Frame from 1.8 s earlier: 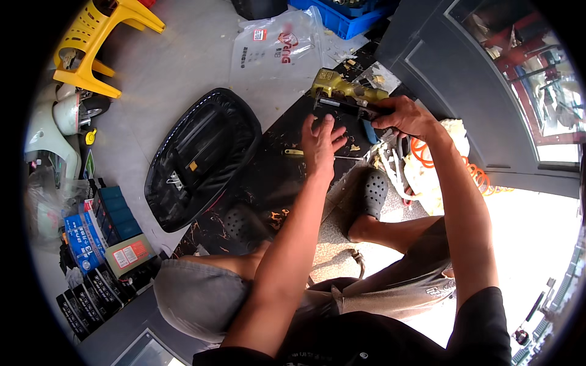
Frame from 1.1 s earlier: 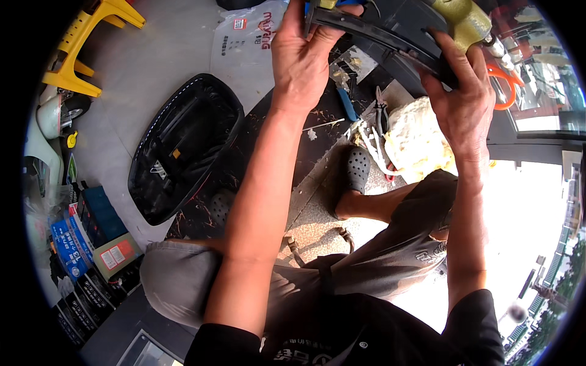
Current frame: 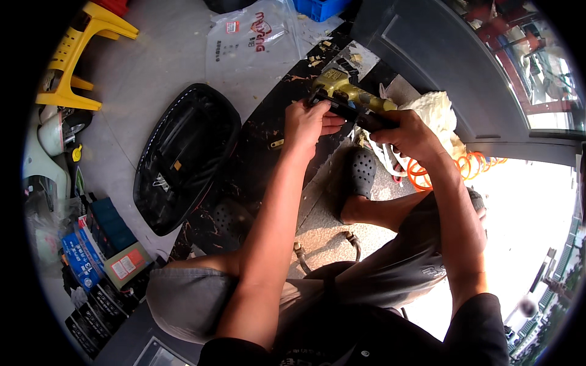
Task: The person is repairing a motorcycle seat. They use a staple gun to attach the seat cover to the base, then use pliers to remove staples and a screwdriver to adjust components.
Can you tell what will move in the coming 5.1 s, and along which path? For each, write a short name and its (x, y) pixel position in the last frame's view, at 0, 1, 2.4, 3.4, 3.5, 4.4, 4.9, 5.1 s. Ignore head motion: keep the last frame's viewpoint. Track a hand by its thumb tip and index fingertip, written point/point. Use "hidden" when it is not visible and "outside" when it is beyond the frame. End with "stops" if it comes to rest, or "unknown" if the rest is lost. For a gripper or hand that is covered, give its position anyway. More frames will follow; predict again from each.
gold pneumatic staple gun: (350, 97) (346, 101) (336, 98) (330, 104) (329, 105) (330, 107) (293, 110) (279, 101)
left hand: (327, 101)/(330, 101) (308, 101)/(308, 100) (309, 94)/(307, 96) (323, 113)/(313, 109) (320, 112)/(311, 110) (332, 110)/(305, 90) (247, 95)/(252, 94) (226, 88)/(234, 84)
right hand: (375, 137)/(376, 126) (363, 130)/(361, 127) (353, 129)/(351, 125) (350, 134)/(350, 131) (349, 136)/(349, 133) (339, 127)/(359, 136) (318, 111)/(333, 105) (300, 125)/(307, 114)

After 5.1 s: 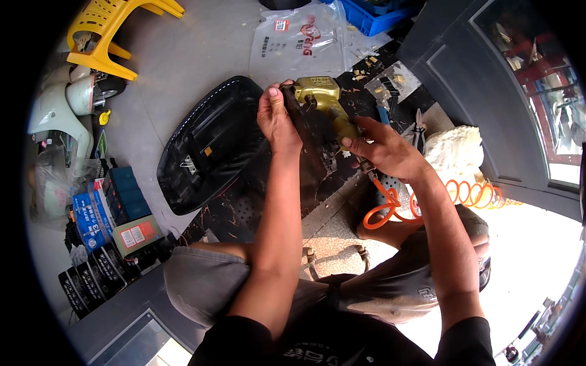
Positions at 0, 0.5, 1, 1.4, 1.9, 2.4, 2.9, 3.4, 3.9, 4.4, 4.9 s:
gold pneumatic staple gun: (322, 112) (327, 114) (324, 117) (324, 103) (309, 105) (321, 109) (356, 95) (348, 100) (334, 123) (318, 130) (333, 125)
black motorcycle seat: (214, 145) (214, 145) (214, 145) (214, 145) (214, 145) (214, 145) (214, 145) (208, 145) (205, 143) (229, 150) (235, 144)
left hand: (272, 88)/(280, 85) (283, 81)/(294, 79) (280, 83)/(293, 81) (286, 72)/(297, 67) (283, 82)/(301, 86) (296, 75)/(301, 77) (298, 45)/(318, 45) (267, 139)/(260, 137) (218, 124)/(211, 116) (287, 166)/(279, 164) (296, 137)/(294, 137)
right hand: (341, 140)/(346, 128) (333, 144)/(349, 118) (319, 144)/(349, 128) (318, 146)/(349, 118) (287, 141)/(302, 138) (306, 146)/(318, 138) (376, 90)/(355, 85) (352, 120)/(352, 110) (326, 141)/(332, 125) (313, 156)/(318, 135) (330, 152)/(331, 136)

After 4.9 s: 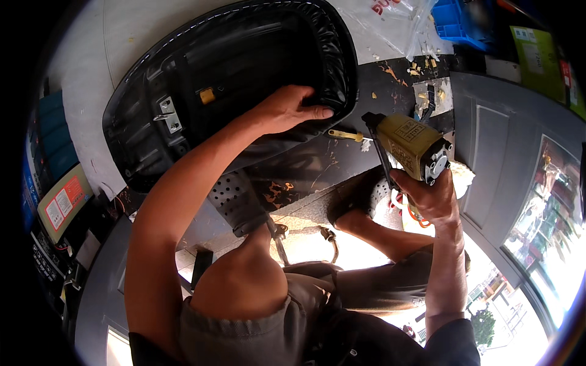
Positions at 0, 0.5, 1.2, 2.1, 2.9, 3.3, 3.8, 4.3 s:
gold pneumatic staple gun: (408, 149) (378, 117) (350, 98) (375, 146) (356, 133) (363, 142) (365, 138) (362, 136)
black motorcycle seat: (229, 87) (227, 95) (226, 99) (229, 111) (235, 120) (229, 115) (227, 111) (232, 115)
left hand: (330, 116)/(317, 108) (337, 107)/(323, 97) (333, 100)/(325, 94) (337, 112)/(329, 104) (330, 116)/(331, 112) (330, 110)/(328, 109) (332, 109)/(327, 106) (333, 114)/(327, 110)
right hand: (392, 180)/(397, 157) (371, 146)/(375, 131) (352, 129)/(360, 127) (367, 169)/(373, 155) (354, 156)/(359, 142) (353, 160)/(357, 150) (355, 157)/(358, 145) (355, 156)/(359, 141)

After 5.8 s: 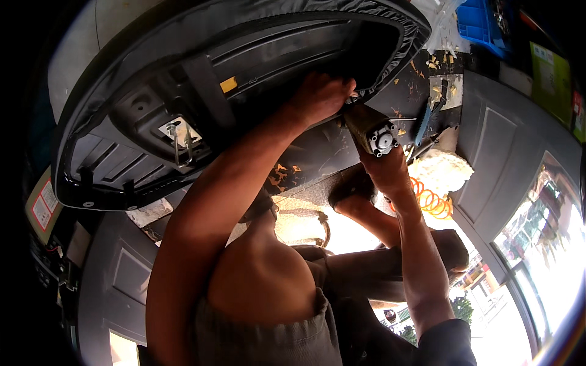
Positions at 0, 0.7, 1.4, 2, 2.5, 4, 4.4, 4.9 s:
gold pneumatic staple gun: (371, 129) (360, 129) (359, 147) (348, 133) (369, 136) (346, 141) (346, 132) (407, 129)
black motorcycle seat: (233, 91) (228, 84) (226, 80) (230, 85) (228, 83) (228, 82) (230, 83) (222, 65)
left hand: (350, 94)/(345, 89) (351, 92)/(342, 83) (355, 89)/(338, 80) (352, 93)/(349, 79) (355, 89)/(340, 79) (356, 91)/(348, 80) (358, 91)/(348, 80) (356, 82)/(337, 68)
right hand: (362, 148)/(365, 133) (355, 153)/(359, 137) (357, 170)/(363, 141) (343, 155)/(352, 132) (358, 157)/(364, 143) (335, 165)/(344, 142) (337, 159)/(345, 140) (376, 130)/(405, 118)

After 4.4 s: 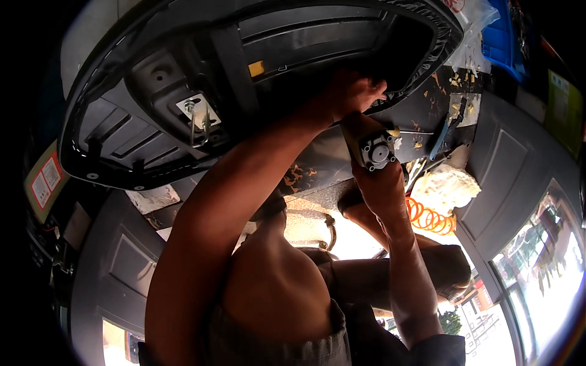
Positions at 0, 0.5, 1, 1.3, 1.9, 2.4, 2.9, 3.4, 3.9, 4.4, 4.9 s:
gold pneumatic staple gun: (368, 141) (429, 145) (419, 93) (424, 71) (394, 98) (379, 133) (383, 135) (376, 136) (375, 136) (361, 139) (384, 140)
black motorcycle seat: (255, 77) (248, 57) (253, 44) (257, 53) (247, 57) (259, 72) (258, 72) (257, 66) (252, 64) (252, 63) (252, 58)
left hand: (383, 101)/(374, 89) (384, 92)/(367, 75) (369, 86)/(340, 70) (343, 87)/(320, 79) (351, 74)/(328, 72) (354, 93)/(337, 89) (345, 93)/(336, 90) (352, 90)/(335, 90) (352, 91)/(333, 89) (351, 89)/(332, 89) (350, 87)/(332, 83)
right hand: (357, 167)/(366, 148) (400, 142)/(428, 134) (377, 92)/(438, 97) (390, 79)/(442, 73) (385, 126)/(398, 107) (367, 157)/(381, 127) (372, 156)/(382, 134) (364, 159)/(372, 136) (362, 156)/(373, 137) (351, 166)/(363, 133) (362, 153)/(369, 145)

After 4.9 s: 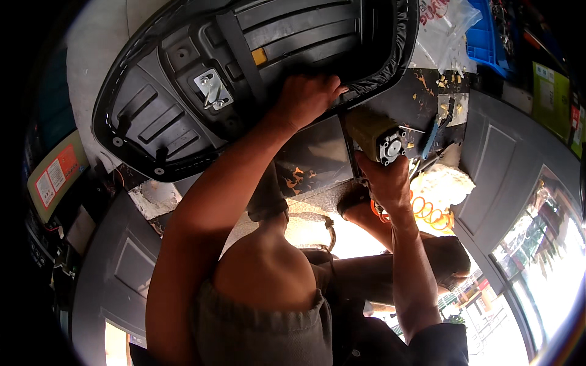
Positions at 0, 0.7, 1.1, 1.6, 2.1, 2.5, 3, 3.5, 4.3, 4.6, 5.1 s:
gold pneumatic staple gun: (377, 136) (378, 123) (374, 124) (450, 113) (474, 163) (452, 139) (417, 147) (403, 132) (421, 130) (404, 139) (398, 128)
black motorcycle seat: (256, 66) (253, 57) (248, 61) (293, 78) (318, 130) (322, 170) (297, 136) (310, 126) (313, 134) stops
left hand: (345, 91)/(329, 88) (344, 91)/(327, 81) (161, 9)/(140, 6) (239, 28)/(183, 32) (273, 181)/(223, 156) (293, 226)/(244, 201) (365, 122)/(345, 124) (372, 128)/(362, 133) (361, 128)/(363, 128) stops
right hand: (358, 149)/(364, 142) (363, 141)/(374, 126) (362, 144)/(376, 119) (437, 132)/(440, 124) (467, 189)/(473, 165) (451, 163)/(455, 137) (424, 158)/(424, 133) (415, 144)/(407, 117) (420, 151)/(419, 121) (420, 148)/(408, 121) (416, 139)/(403, 116)

